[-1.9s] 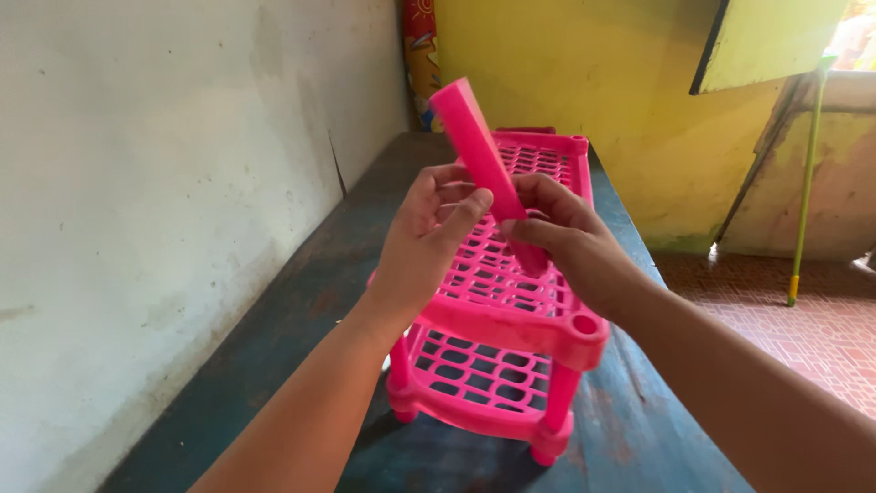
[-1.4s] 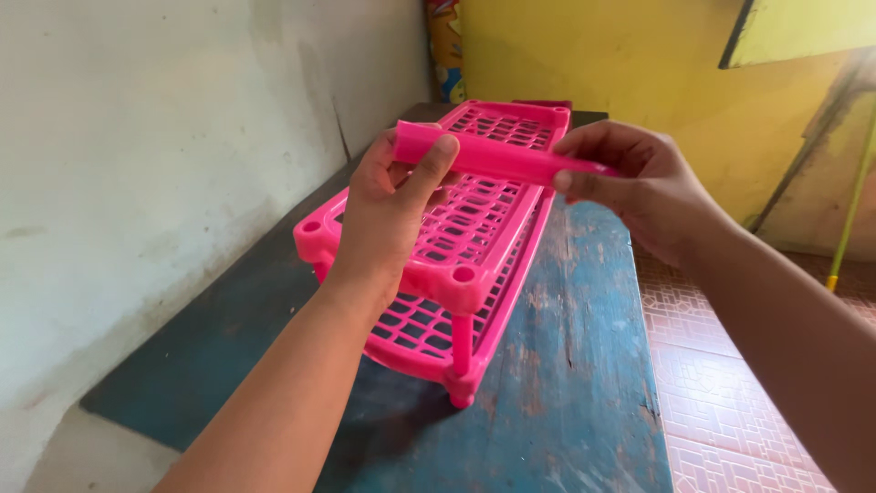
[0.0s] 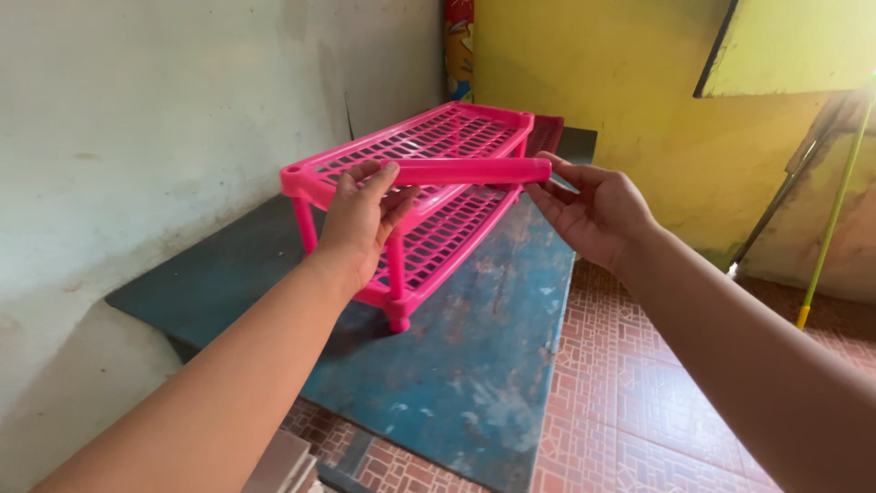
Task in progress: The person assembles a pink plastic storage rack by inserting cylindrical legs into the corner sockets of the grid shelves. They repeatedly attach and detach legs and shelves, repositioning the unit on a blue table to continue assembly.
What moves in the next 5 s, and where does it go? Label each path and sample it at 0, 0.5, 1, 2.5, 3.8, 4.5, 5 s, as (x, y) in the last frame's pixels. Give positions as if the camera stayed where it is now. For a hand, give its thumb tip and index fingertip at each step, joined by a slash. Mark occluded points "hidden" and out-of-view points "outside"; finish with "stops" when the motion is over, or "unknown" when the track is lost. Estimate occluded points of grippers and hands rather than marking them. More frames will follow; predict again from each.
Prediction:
pink cylindrical plastic leg: (458, 171) (645, 163) (636, 127) (577, 72) (508, 145) (528, 133) (528, 133)
left hand: (391, 167)/(384, 165) (557, 165)/(545, 164) (569, 131)/(562, 131) (555, 75)/(544, 68) (549, 84)/(545, 78) (542, 75)/(540, 66) (528, 106)/(521, 75)
right hand: (567, 163)/(541, 158) (725, 155)/(691, 148) (702, 124)/(677, 122) (595, 83)/(591, 85) (510, 148)/(509, 151) (525, 121)/(510, 117) (518, 114)/(504, 109)

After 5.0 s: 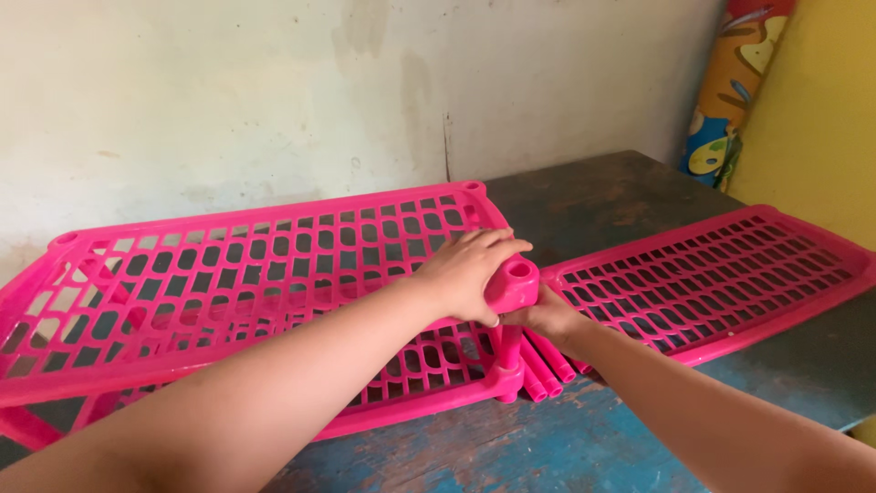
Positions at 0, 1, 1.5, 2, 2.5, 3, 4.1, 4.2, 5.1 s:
pink plastic grid shelf: (267, 285) (280, 281) (273, 282) (261, 286) (262, 283) (272, 274) (288, 253) (290, 253) (281, 262)
left hand: (489, 326)/(525, 243) (503, 316)/(524, 271) (479, 359)/(479, 343) (506, 322)/(497, 310) (501, 329)/(491, 316) (502, 306)/(504, 280) (560, 246)/(526, 267) (560, 231)/(529, 260) (555, 239)/(521, 263)
right hand: (499, 319)/(491, 290) (486, 312)/(488, 293) (491, 317)/(470, 265) (501, 328)/(493, 272) (504, 316)/(474, 254) (496, 309)/(487, 289) (485, 294)/(481, 282) (480, 298)/(479, 278) (472, 310)/(470, 302)

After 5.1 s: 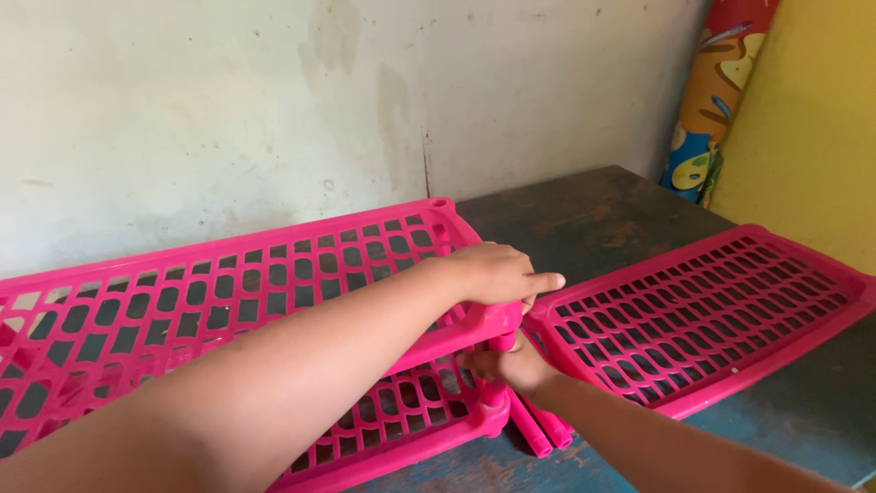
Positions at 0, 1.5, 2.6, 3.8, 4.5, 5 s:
pink plastic grid shelf: (239, 312) (221, 335) (186, 341) (207, 333) stops
left hand: (564, 285)/(523, 310) (539, 284)/(527, 288) (233, 377)/(223, 330) (253, 422)/(225, 364) outside outside
right hand: (467, 365)/(463, 354) (486, 338)/(476, 334) (416, 324)/(431, 255) (340, 348)/(339, 276) outside outside

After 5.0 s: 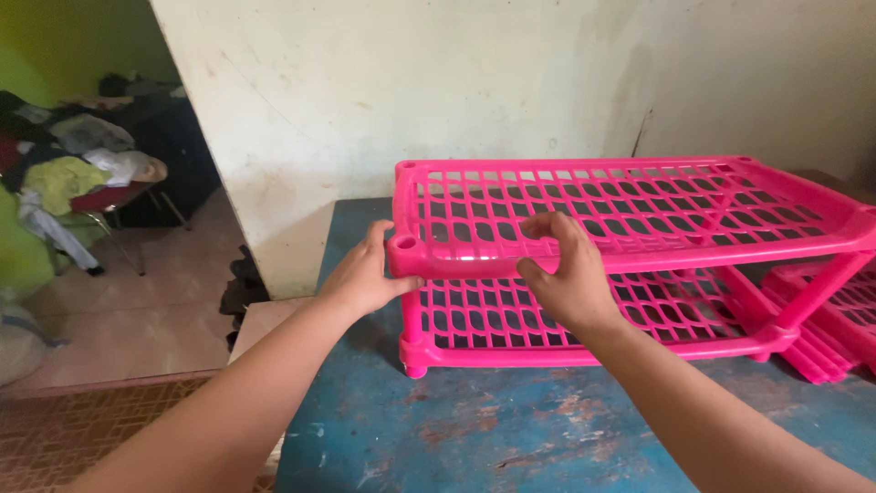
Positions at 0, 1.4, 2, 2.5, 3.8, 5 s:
pink plastic grid shelf: (616, 212) (580, 206) (546, 207) (535, 195) (550, 204) (529, 196)
left hand: (423, 284)/(389, 221) (380, 278)/(395, 220) (367, 270)/(376, 253) (385, 272)/(376, 234) (402, 302)/(409, 267) (364, 264)/(385, 240)
right hand: (525, 262)/(530, 227) (390, 307)/(402, 290) (392, 295)/(397, 280) (400, 330)/(413, 302) (396, 288)/(392, 212) (384, 289)/(383, 287)

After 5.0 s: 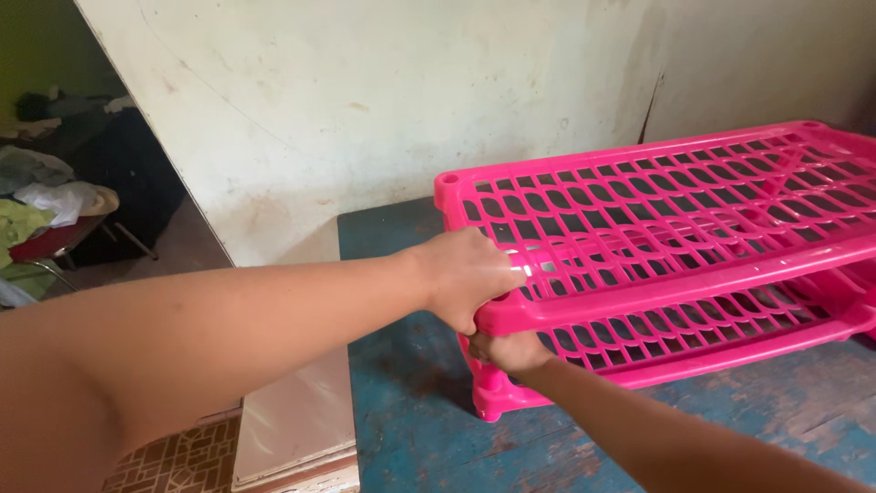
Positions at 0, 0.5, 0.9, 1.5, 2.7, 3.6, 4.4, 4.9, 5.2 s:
pink plastic grid shelf: (664, 219) (671, 222) (662, 212) (668, 214) (658, 202) (644, 205) (636, 202) (619, 196) (614, 205)
pink rack base shelf with legs: (657, 329) (661, 336) (633, 325) (626, 323) (615, 321) (609, 324) (606, 315) (578, 313) (570, 326)
left hand: (469, 325)/(492, 293) (471, 329)/(501, 286) (512, 342)/(530, 297) (567, 329)/(594, 299) (630, 336)/(568, 295) (622, 336)/(581, 283) (447, 257)/(448, 218) (460, 279)/(473, 214) (462, 285)/(474, 223)
right hand: (470, 337)/(469, 335) (466, 335)/(468, 335) (505, 351)/(502, 341) (548, 350)/(556, 340) (558, 340)/(569, 351) (555, 354)/(577, 346) (566, 339)/(580, 277) (540, 373)/(538, 334) (549, 353)/(544, 304)

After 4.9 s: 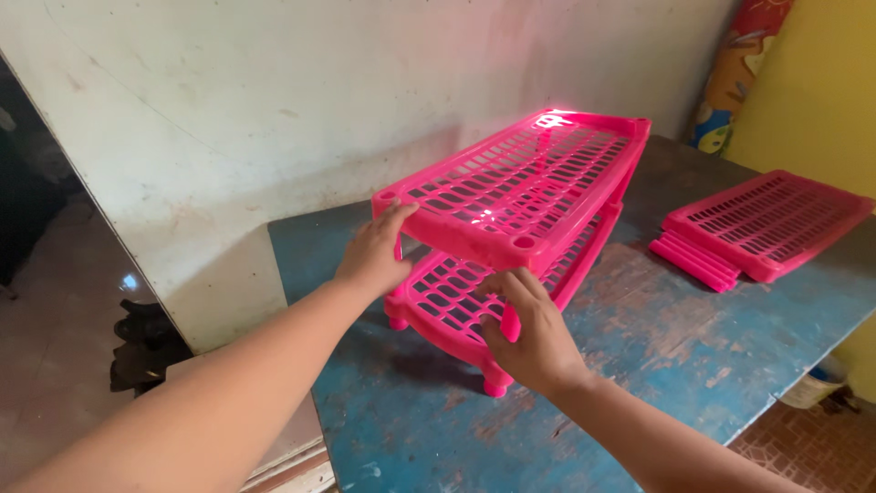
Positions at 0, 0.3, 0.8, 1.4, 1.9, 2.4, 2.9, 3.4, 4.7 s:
pink plastic grid shelf: (527, 181) (523, 187) (502, 190) (452, 182) (429, 168) (467, 179) (455, 167) (449, 163) (440, 146)
pink rack base shelf with legs: (509, 281) (504, 290) (474, 290) (421, 283) (394, 259) (436, 276) (442, 273) (441, 271) (442, 261)
left hand: (406, 266)/(411, 206) (408, 271)/(412, 214) (394, 279)/(404, 219) (376, 279)/(408, 221) (356, 228)/(373, 193) (368, 235)/(410, 201) (370, 229)/(420, 205) (367, 226)/(415, 204) (357, 187)/(411, 171)
right hand: (491, 321)/(485, 288) (496, 302)/(487, 262) (475, 305)/(470, 264) (397, 339)/(409, 300) (393, 303)/(427, 271) (372, 248)/(384, 244) (393, 241)/(401, 229) (388, 241)/(397, 239) (391, 240)/(390, 254)

